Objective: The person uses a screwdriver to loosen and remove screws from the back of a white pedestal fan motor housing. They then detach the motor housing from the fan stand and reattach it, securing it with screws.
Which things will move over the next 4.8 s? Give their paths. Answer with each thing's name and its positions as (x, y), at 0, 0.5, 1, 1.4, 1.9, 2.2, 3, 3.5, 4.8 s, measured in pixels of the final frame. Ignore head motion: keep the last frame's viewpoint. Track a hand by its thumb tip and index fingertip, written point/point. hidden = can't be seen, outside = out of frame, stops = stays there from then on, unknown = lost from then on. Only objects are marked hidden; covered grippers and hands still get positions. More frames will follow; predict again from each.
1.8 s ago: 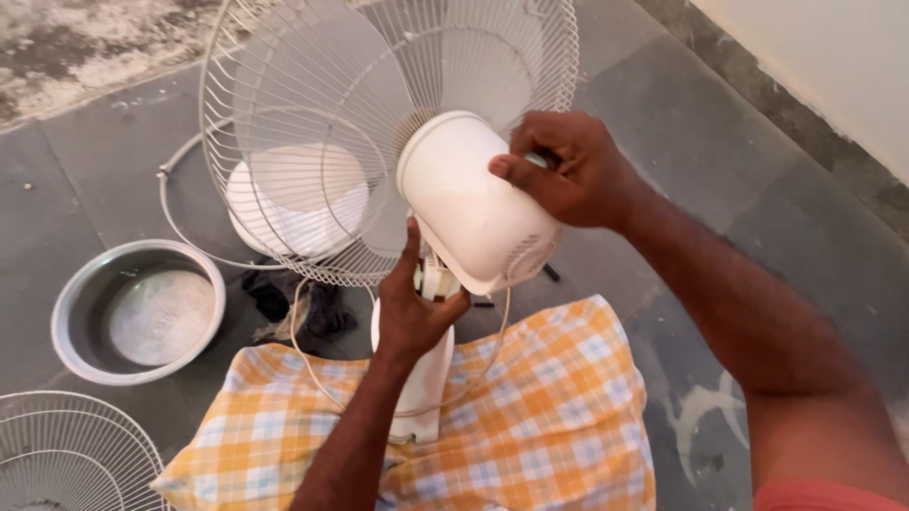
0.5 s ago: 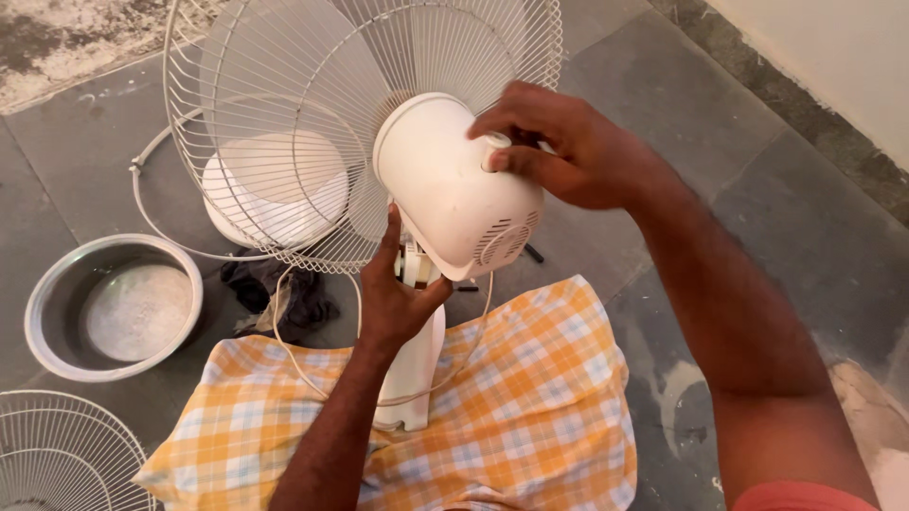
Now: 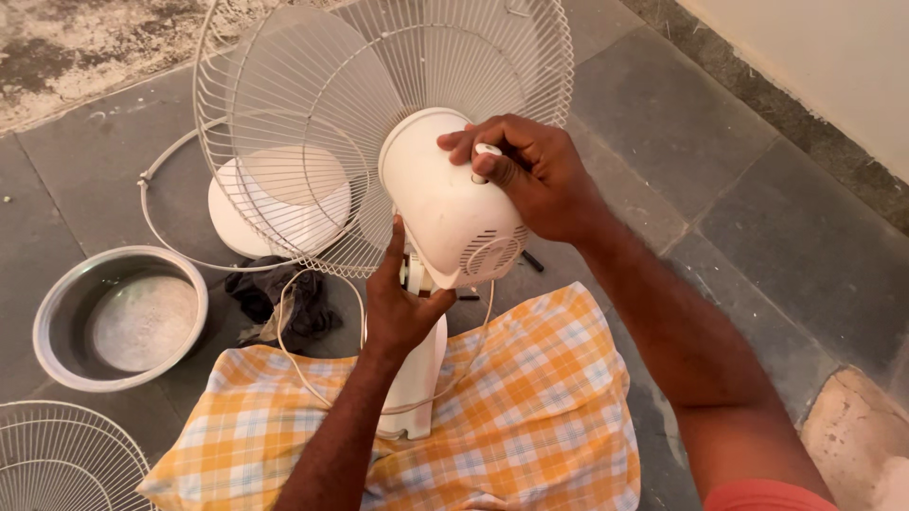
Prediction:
white pedestal fan: (435, 165) (438, 169) (449, 170) (453, 173) (452, 175) (461, 179) (463, 172) (471, 176) (474, 179)
left hand: (450, 288)/(393, 210) (453, 286)/(396, 211) (460, 287)/(405, 209) (464, 291)/(411, 215) (462, 294)/(408, 216) (470, 296)/(418, 218) (532, 262)/(446, 222) (533, 263)/(448, 220) (537, 272)/(457, 227)
right hand: (481, 163)/(478, 167) (488, 175)/(485, 172) (510, 181)/(482, 149) (490, 173)/(522, 171) (482, 175)/(504, 175) (487, 193)/(515, 181) (487, 171)/(527, 180) (502, 183)/(517, 171) (522, 198)/(520, 189)

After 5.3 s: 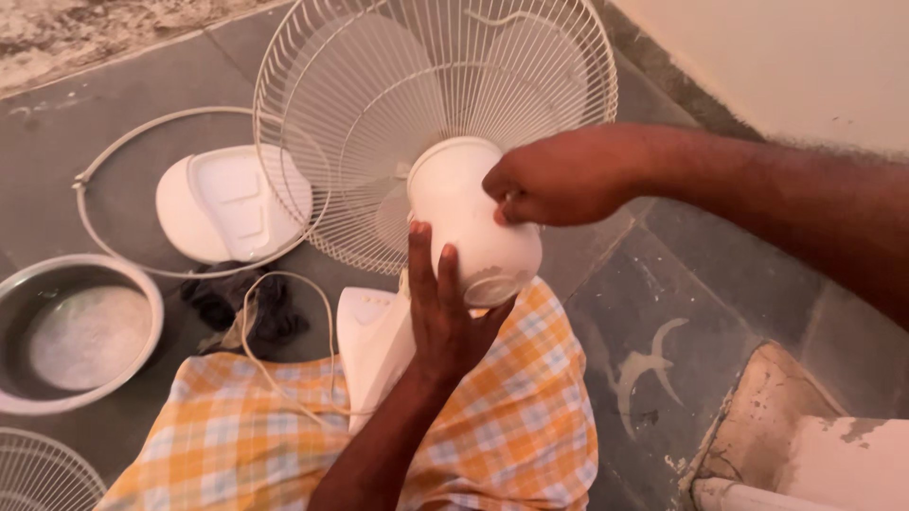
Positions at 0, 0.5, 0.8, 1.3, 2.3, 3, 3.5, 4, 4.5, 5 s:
white pedestal fan: (459, 187) (449, 192) (458, 199) (447, 205) (418, 203) (397, 211) (388, 224) (400, 213) (390, 234) (359, 240)
left hand: (511, 284)/(450, 248) (506, 297)/(438, 260) (504, 308)/(442, 253) (444, 316)/(402, 186) (440, 312)/(387, 215) (425, 314)/(371, 212) (424, 325)/(375, 217) (379, 286)/(294, 193) (387, 308)/(302, 251) (374, 324)/(289, 274)
right hand: (496, 222)/(520, 214) (516, 202)/(508, 195) (520, 203)/(526, 193) (474, 224)/(488, 206) (463, 256)/(453, 230) (407, 245)/(440, 250) (450, 236)/(437, 214) (611, 296)/(617, 178) (376, 330)/(439, 260) (387, 307)/(415, 252)

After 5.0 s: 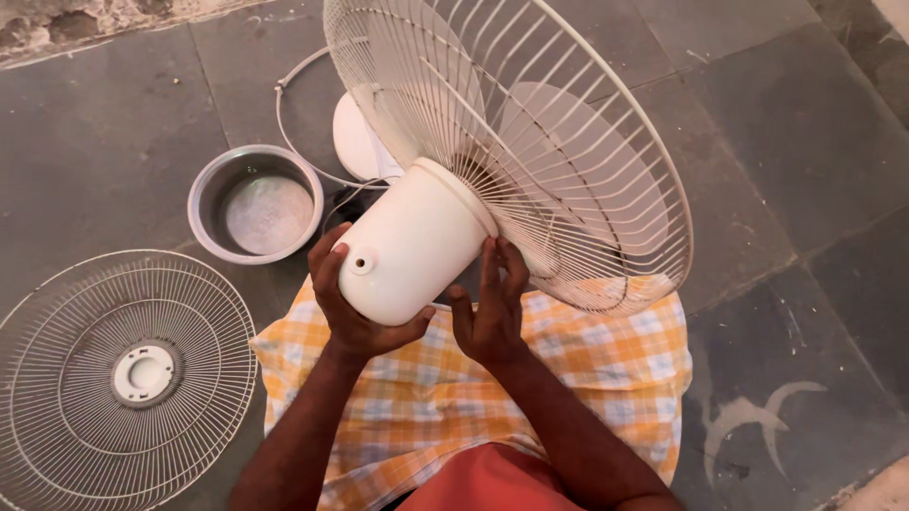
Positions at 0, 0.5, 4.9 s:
left hand: (432, 297)/(358, 236) (437, 302)/(366, 239) (439, 299)/(372, 256)
right hand: (453, 284)/(492, 239) (561, 282)/(698, 250) (595, 227)/(636, 219)

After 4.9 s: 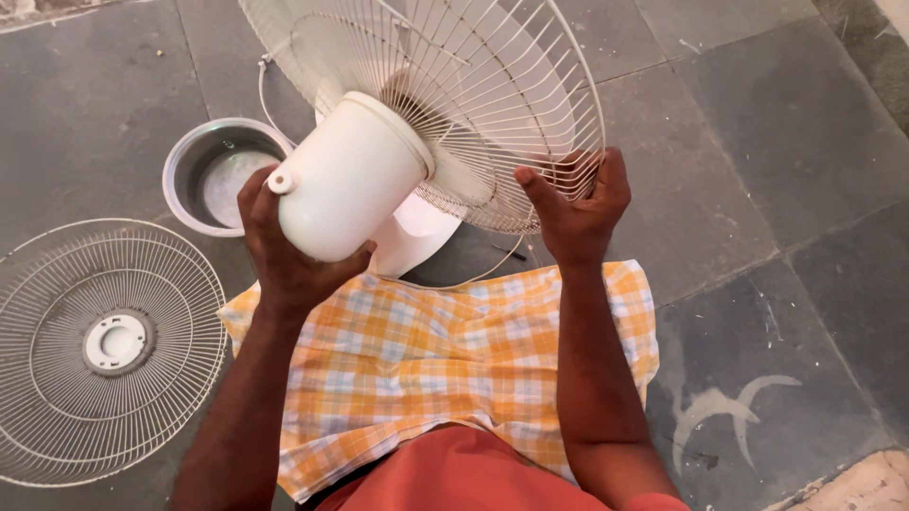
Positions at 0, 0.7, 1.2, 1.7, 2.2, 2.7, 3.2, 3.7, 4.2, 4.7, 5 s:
left hand: (368, 243)/(282, 178) (364, 237)/(285, 172) (344, 233)/(280, 171) (312, 191)/(274, 186) (318, 176)/(282, 216) (377, 247)/(276, 160) (391, 234)/(291, 173) (374, 235)/(282, 166) (392, 233)/(290, 181) (386, 220)/(294, 167) (389, 227)/(292, 171)
right hand: (524, 171)/(567, 165) (521, 166)/(568, 152) (505, 169)/(554, 151) (520, 174)/(565, 162) (527, 182)/(577, 172) (528, 182)/(574, 165) (538, 175)/(581, 162) (539, 175)/(579, 160) (537, 162)/(607, 144) (535, 169)/(594, 170) (546, 168)/(605, 161)

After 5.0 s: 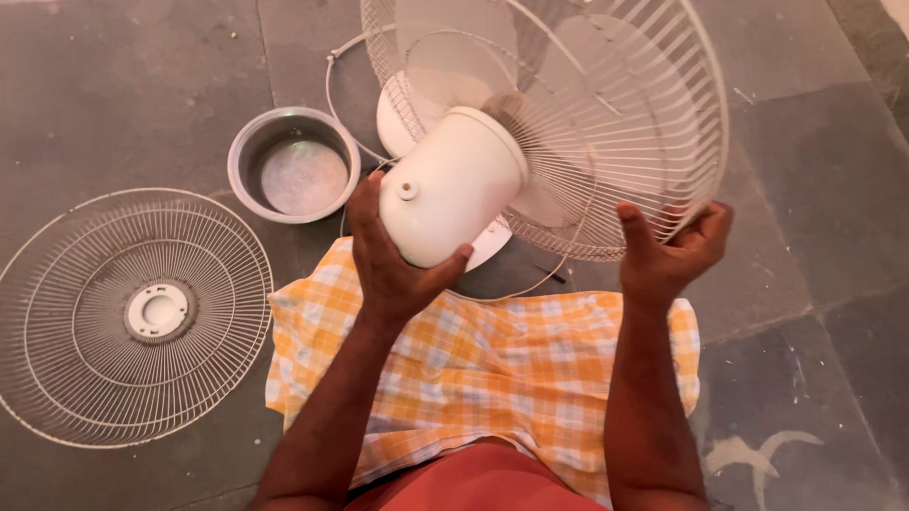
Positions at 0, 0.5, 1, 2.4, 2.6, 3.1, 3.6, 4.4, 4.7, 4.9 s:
white pedestal fan: (472, 163) (486, 160) (476, 174) (452, 154) (447, 156) (464, 195) (468, 198) (471, 200) (463, 156) (470, 157)
left hand: (464, 244)/(389, 178) (477, 253)/(402, 180) (477, 266)/(401, 193) (475, 276)/(373, 225) (469, 276)/(370, 232) (453, 304)/(381, 261) (458, 297)/(396, 252) (461, 293)/(395, 249) (448, 239)/(375, 184) (456, 231)/(380, 174)
right hand: (625, 206)/(681, 206) (472, 269)/(515, 234) (413, 241)/(443, 210) (415, 251)/(425, 215) (393, 276)/(418, 236) (404, 304)/(412, 262) (412, 302)/(426, 259) (428, 294)/(445, 256) (531, 304)/(534, 296) (609, 301)/(607, 302)

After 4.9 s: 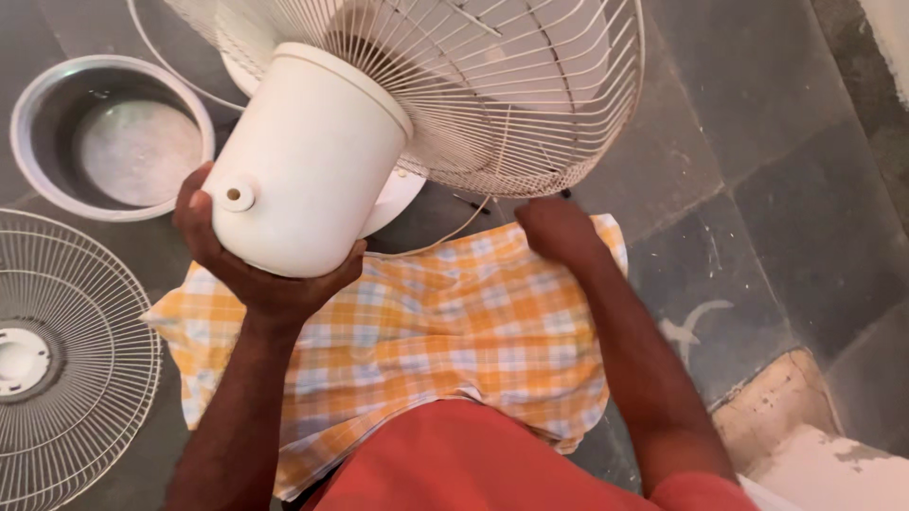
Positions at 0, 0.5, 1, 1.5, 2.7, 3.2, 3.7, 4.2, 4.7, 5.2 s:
white pedestal fan: (330, 125) (319, 136) (347, 173) (378, 209) (311, 91) (342, 83) (375, 77) (383, 98) (361, 34) (361, 34)
black-handled screwdriver: (565, 193) (541, 218) (505, 256) (446, 317) hidden hidden hidden hidden hidden hidden
left hand: (340, 218)/(206, 183) (334, 249)/(203, 236) (388, 283)/(294, 280) (407, 298)/(308, 290) (386, 239)/(241, 217) (365, 241)/(220, 207) (367, 250)/(230, 198) (304, 225)/(226, 173) (289, 189)/(294, 188) (306, 188)/(292, 172)
right hand: (528, 225)/(526, 224) (540, 172)/(537, 169) (557, 212)/(554, 195) (469, 347)/(473, 327) (239, 259)/(254, 225) (220, 257)/(199, 203) (198, 214)/(135, 202) (177, 208)/(179, 194) (229, 215)/(251, 193) (264, 208)/(291, 171)

